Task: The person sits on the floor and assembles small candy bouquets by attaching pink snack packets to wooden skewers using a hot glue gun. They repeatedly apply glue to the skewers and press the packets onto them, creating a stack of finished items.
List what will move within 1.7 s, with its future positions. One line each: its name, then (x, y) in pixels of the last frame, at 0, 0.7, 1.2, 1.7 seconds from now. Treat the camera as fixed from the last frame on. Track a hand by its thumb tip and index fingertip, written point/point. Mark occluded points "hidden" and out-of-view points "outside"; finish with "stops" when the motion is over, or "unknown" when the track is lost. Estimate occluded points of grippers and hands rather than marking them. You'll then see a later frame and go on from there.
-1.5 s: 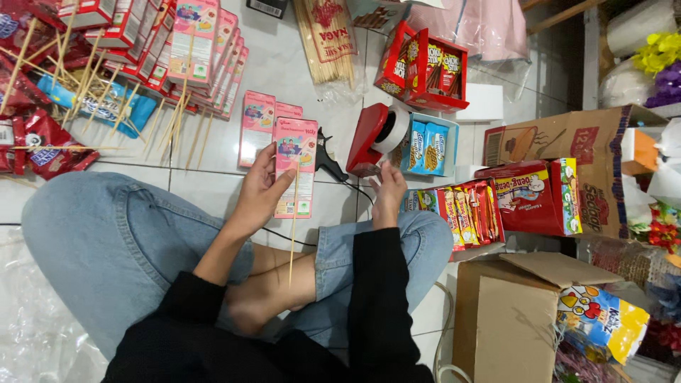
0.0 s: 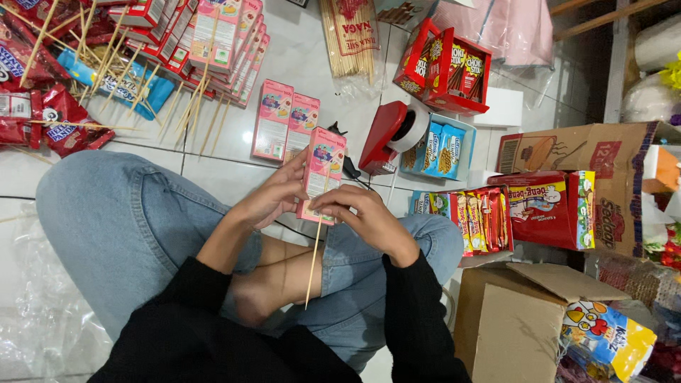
pink snack box with wooden skewer: (322, 176) (321, 162) (321, 152) (317, 145)
left hand: (306, 195)/(312, 149) (318, 218)/(306, 139) (315, 204)/(302, 134) (313, 200)/(297, 131)
right hand: (321, 206)/(311, 203) (314, 208)/(315, 154) (318, 202)/(336, 139) (326, 192)/(335, 142)

